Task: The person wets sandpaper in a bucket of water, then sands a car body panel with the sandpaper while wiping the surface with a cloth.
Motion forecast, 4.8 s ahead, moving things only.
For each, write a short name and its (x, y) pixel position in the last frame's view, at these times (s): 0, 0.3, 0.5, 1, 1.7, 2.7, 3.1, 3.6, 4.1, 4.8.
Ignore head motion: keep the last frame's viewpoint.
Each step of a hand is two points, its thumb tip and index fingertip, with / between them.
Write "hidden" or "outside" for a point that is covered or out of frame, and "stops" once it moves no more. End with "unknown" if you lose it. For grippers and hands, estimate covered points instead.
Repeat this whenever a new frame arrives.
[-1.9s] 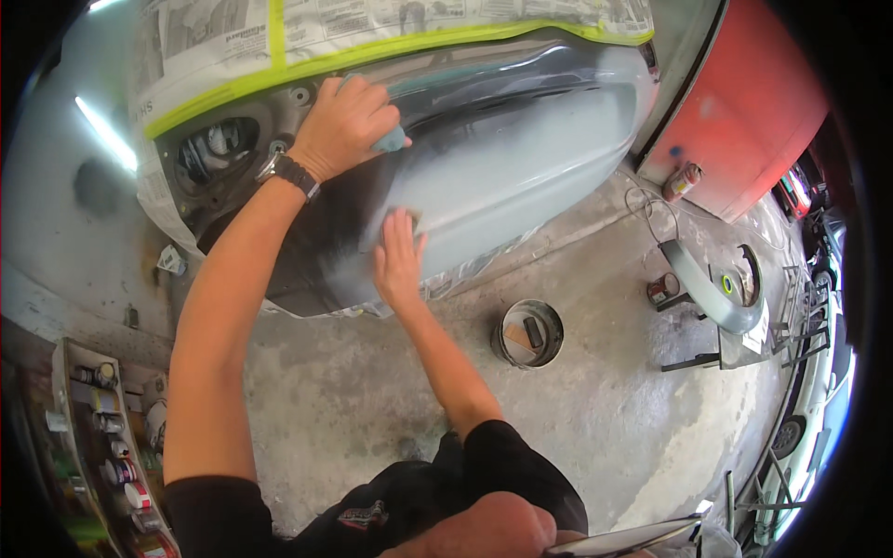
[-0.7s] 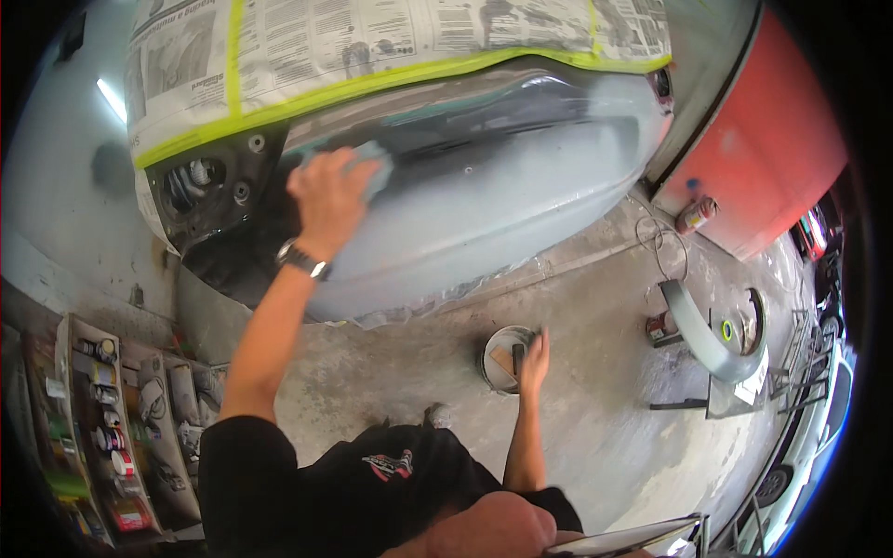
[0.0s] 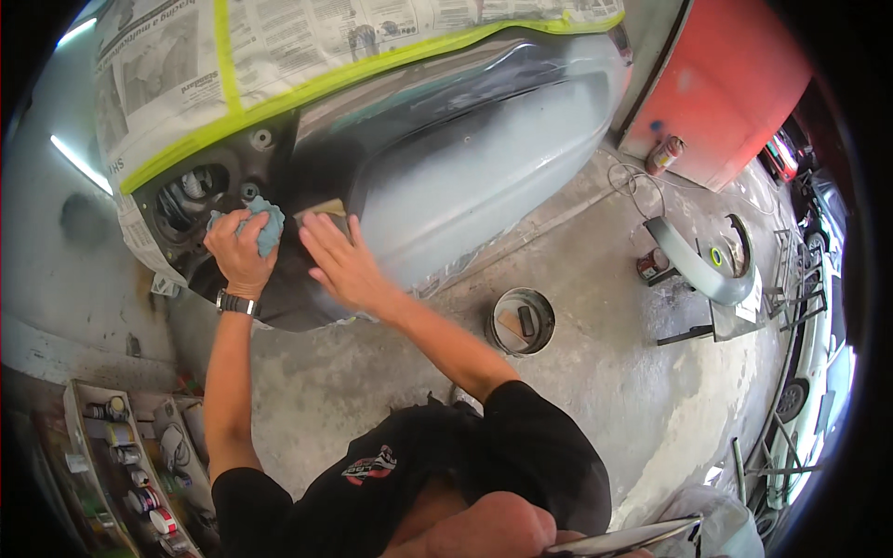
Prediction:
blue cloth: (262, 225) (295, 257) (345, 320) (380, 329) (353, 140) (352, 139) (350, 139) (355, 136) stops
dark gray sandpaper piece: (322, 213) (373, 277) (387, 318) (404, 299) (501, 164) (392, 190) (398, 171) (454, 143) (466, 175) (406, 221)
left hand: (273, 226)/(260, 214) (322, 264)/(297, 240) (373, 324)/(367, 310) (394, 350)/(385, 328) (356, 142)/(372, 122) (351, 140)/(371, 121) (352, 139)/(372, 120) (356, 140)/(374, 122) (357, 137)/(377, 118) (360, 129)/(381, 110)
right hand: (311, 275)/(300, 235) (393, 264)/(380, 256) (404, 297)/(392, 297) (426, 296)/(407, 288) (462, 161)/(497, 152) (373, 220)/(382, 192) (389, 197)/(398, 168) (408, 159)/(451, 136) (426, 179)/(466, 166) (373, 234)/(409, 216)

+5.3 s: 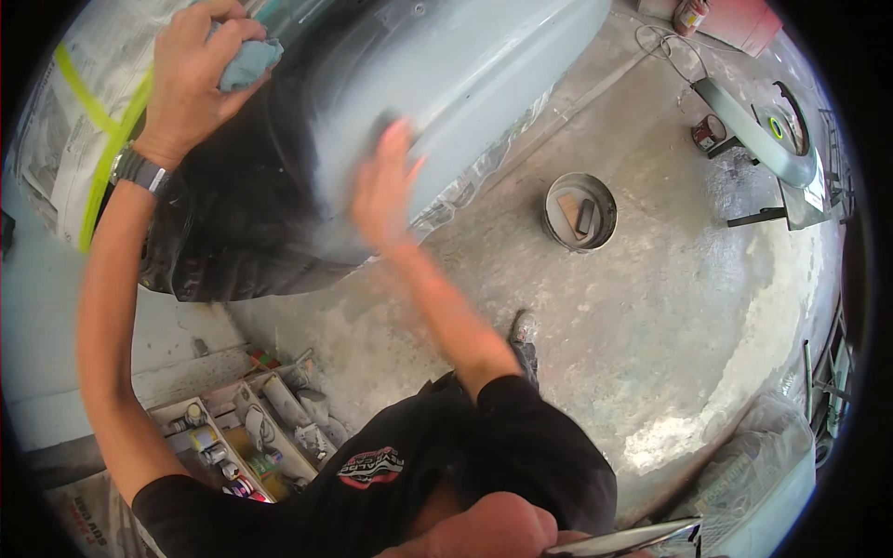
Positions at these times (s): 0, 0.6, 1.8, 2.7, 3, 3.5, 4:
dark gray sandpaper piece: (391, 133) (419, 138) (397, 123) (423, 52) (518, 4) (473, 6) (435, 19)
right hand: (363, 165)/(392, 126) (387, 169)/(405, 136) (355, 157)/(381, 119) (385, 74)/(407, 40) (494, 14)/outside (425, 25)/outside (401, 38)/(416, 7)

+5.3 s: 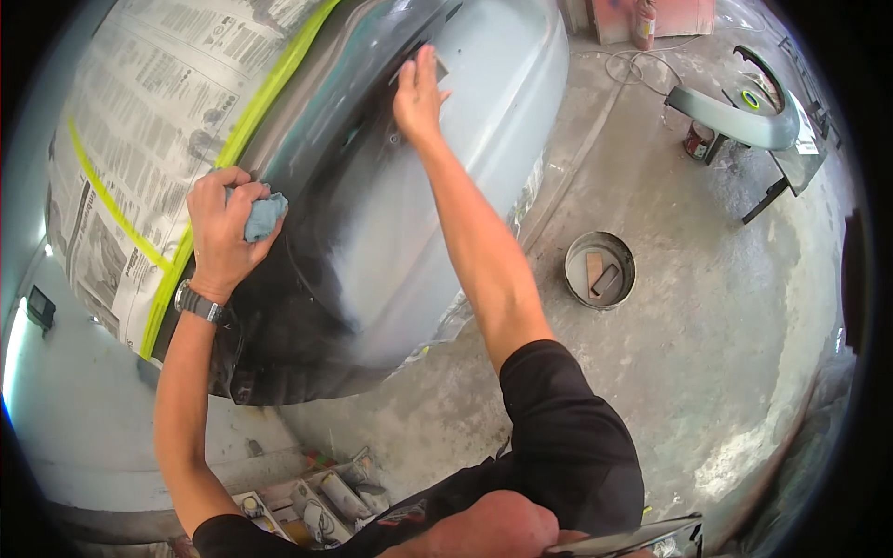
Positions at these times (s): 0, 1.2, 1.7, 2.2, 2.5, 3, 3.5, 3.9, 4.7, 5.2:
dark gray sandpaper piece: (431, 67) (444, 96) (434, 135) (381, 187) (420, 164) (475, 144) (427, 202) (377, 303) (425, 180) (409, 190)
right hand: (406, 65)/(424, 46) (412, 108)/(429, 80) (393, 161)/(414, 124) (352, 230)/(362, 187) (397, 195)/(403, 155) (445, 155)/(471, 133) (406, 235)/(425, 198) (364, 333)/(373, 295) (392, 210)/(411, 172) (389, 219)/(398, 186)

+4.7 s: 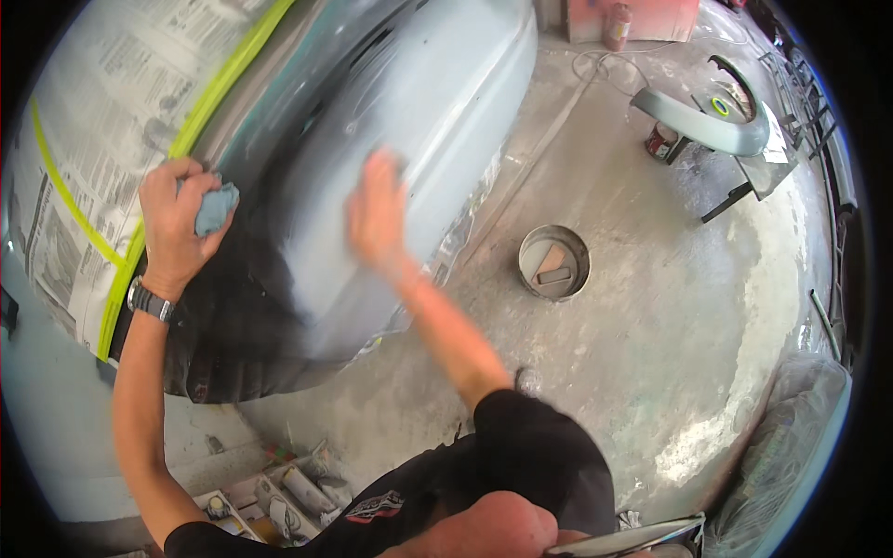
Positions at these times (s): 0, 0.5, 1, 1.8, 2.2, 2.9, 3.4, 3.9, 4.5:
blue cloth: (215, 208) (208, 210) (210, 210) (324, 204) (515, 289) (563, 291) (558, 283) (315, 201) (397, 111)
dark gray sandpaper piece: (386, 166) (370, 176) (361, 186) (446, 332) (464, 351) (492, 380) (489, 385) (487, 376) (513, 229)
left hand: (218, 203)/(209, 180) (212, 206)/(203, 183) (213, 210)/(202, 188) (338, 207)/(320, 183) (517, 296)/(510, 276) (561, 292)/(561, 283) (558, 283)/(557, 277) (356, 223)/(354, 188) (388, 145)/(421, 120)
right hand: (351, 197)/(372, 158) (348, 206)/(358, 172) (332, 221)/(344, 180) (440, 340)/(444, 327) (490, 382)/(488, 389) (501, 379)/(489, 385) (496, 381)/(487, 388) (494, 365)/(489, 371) (517, 239)/(514, 225)

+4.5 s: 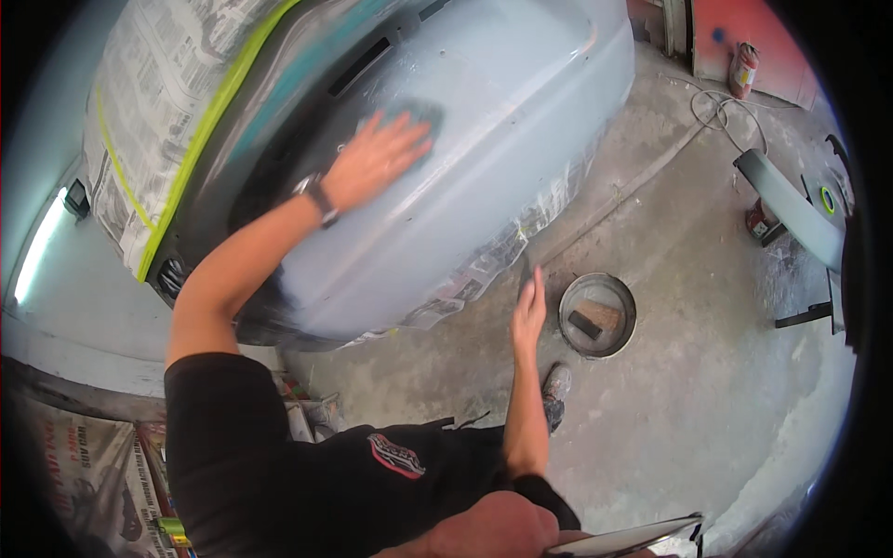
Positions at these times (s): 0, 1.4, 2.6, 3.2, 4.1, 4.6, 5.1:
blue cloth: (407, 128) (231, 229) (226, 228) (222, 231) (226, 227) (230, 224) (234, 228)
dark gray sandpaper piece: (532, 272) (375, 145) (455, 38) (420, 190) (451, 175) (489, 148) (493, 148)
left hand: (396, 162)/(430, 142) (231, 262)/(228, 253) stops
right hand: (530, 284)/(536, 268) (362, 167)/(385, 132) (427, 46)/(449, 19) (394, 198)/(426, 169) (423, 196)/(448, 168) (468, 161)/(487, 138) (482, 155)/(495, 131)

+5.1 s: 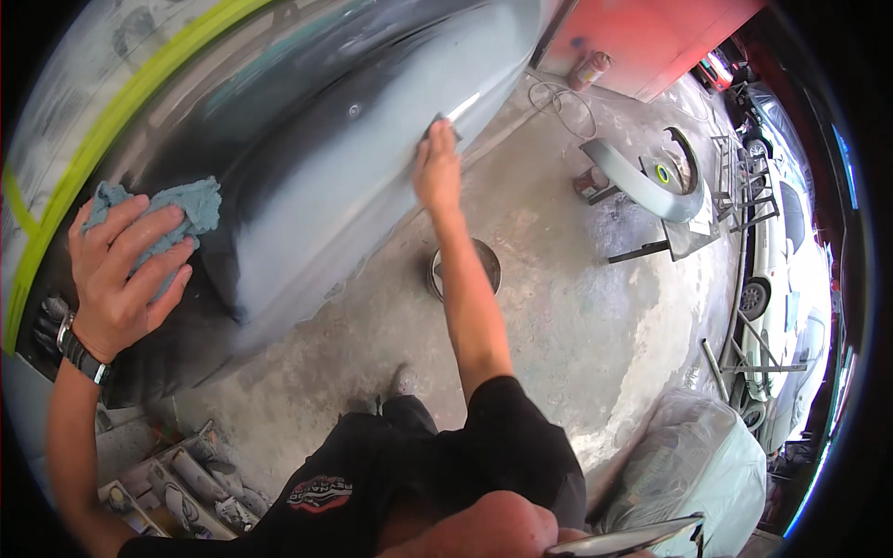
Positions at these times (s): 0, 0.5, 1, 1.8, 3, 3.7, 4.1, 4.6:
blue cloth: (174, 212) (148, 225) (142, 211) (148, 214) (452, 80) (247, 334) hidden hidden
dark gray sandpaper piece: (444, 131) (417, 143) (387, 167) (473, 110) hidden (475, 440) (450, 490) (442, 475)
left hand: (165, 266)/(172, 254) (158, 272)/(165, 259) (151, 260)/(156, 246) (149, 263)/(158, 246) (438, 109)/(459, 92) (269, 348)/(278, 325) (253, 444)/(251, 444) (278, 446)/(278, 445)
right hand: (434, 136)/(447, 115) (412, 153)/(426, 129) (374, 176)/(391, 147) (446, 116)/(460, 101) (415, 517)/(415, 523) (480, 434)/(471, 439) (448, 494)/(447, 490) (443, 470)/(447, 471)

